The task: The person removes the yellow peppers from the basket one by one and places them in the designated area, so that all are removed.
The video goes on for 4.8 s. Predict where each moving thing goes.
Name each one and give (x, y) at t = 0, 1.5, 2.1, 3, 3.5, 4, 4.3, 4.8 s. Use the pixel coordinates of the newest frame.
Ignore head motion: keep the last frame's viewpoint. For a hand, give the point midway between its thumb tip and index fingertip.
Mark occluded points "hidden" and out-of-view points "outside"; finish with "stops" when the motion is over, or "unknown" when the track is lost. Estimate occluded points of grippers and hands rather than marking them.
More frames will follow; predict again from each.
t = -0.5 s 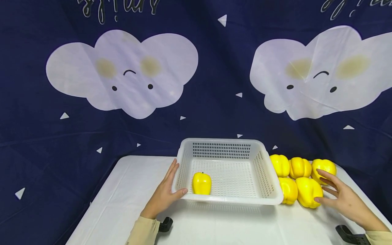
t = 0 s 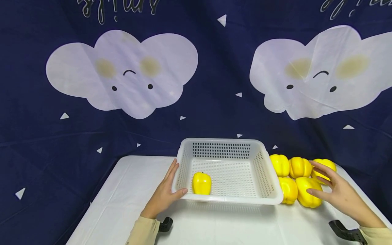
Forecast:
right hand: (308, 176) (250, 154) (230, 153) (209, 172) (204, 181) (202, 185) stops

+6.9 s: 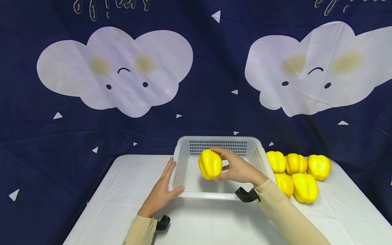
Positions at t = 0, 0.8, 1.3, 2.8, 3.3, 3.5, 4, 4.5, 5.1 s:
yellow bell pepper: (210, 165) (226, 163) (237, 165) (278, 174) (294, 175) (300, 177) (315, 182) (329, 184) (333, 184)
right hand: (213, 165) (228, 163) (240, 166) (281, 176) (297, 177) (302, 179) (320, 184) (335, 186) (341, 186)

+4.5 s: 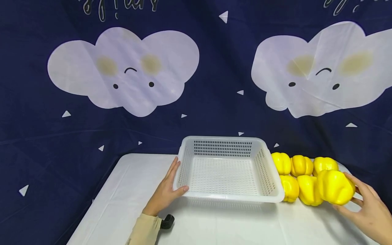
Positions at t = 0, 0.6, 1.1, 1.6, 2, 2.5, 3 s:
right hand: (342, 189) (348, 189) (349, 191) (349, 193) (347, 196) stops

